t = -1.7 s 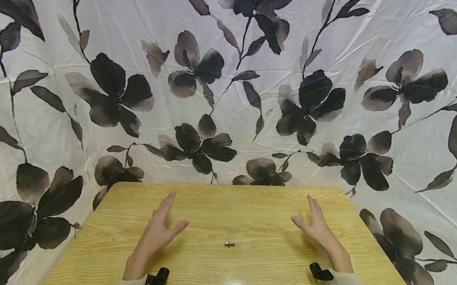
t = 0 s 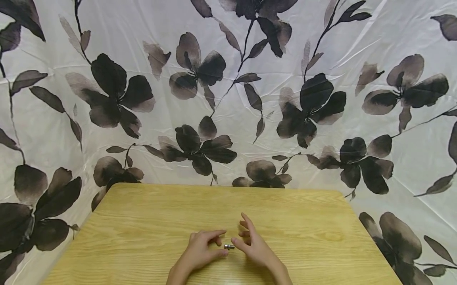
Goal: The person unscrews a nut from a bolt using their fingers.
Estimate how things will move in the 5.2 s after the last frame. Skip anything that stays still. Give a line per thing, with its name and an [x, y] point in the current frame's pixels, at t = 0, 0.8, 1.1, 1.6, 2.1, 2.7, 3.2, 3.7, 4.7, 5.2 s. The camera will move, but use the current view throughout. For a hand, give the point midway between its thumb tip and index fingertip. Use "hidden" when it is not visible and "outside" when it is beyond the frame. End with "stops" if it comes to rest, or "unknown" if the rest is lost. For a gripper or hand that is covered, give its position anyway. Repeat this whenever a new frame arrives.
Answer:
small silver bolt: [229, 247] [229, 247] [228, 249] [228, 248] [230, 236] [227, 225] [229, 227] stops
small silver hex nut: [228, 247] [228, 247] [227, 249] [228, 248] [229, 236] [226, 225] [228, 227] stops
left hand: [221, 239] [220, 246] [221, 248] [222, 246] [220, 235] [218, 225] [220, 226] [220, 226] stops
right hand: [231, 223] [226, 244] [224, 250] [224, 247] [226, 236] [224, 225] stops

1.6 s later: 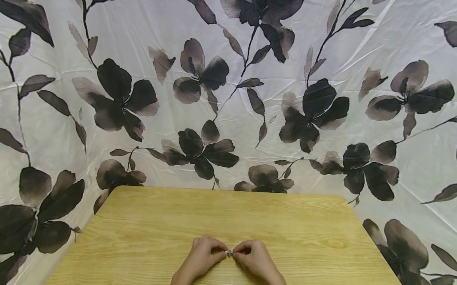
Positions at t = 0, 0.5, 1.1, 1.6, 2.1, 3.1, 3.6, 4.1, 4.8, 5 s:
small silver bolt: [230, 253] [231, 241] [229, 229] [231, 232] stops
small silver hex nut: [230, 253] [231, 241] [228, 229] [230, 232] stops
left hand: [223, 251] [222, 239] [219, 229] [221, 231] stops
right hand: [225, 252] [228, 241] [226, 229] [225, 231] [225, 230] [226, 231] [228, 229] [222, 232] stops

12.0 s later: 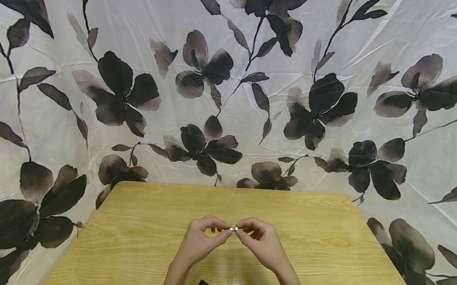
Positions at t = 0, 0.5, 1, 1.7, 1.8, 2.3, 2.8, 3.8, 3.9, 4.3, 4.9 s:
right hand: [229, 228] [232, 222] [230, 228] [231, 225] [230, 226] [229, 229] [238, 218] [229, 225] [229, 226] [228, 228] [233, 221]

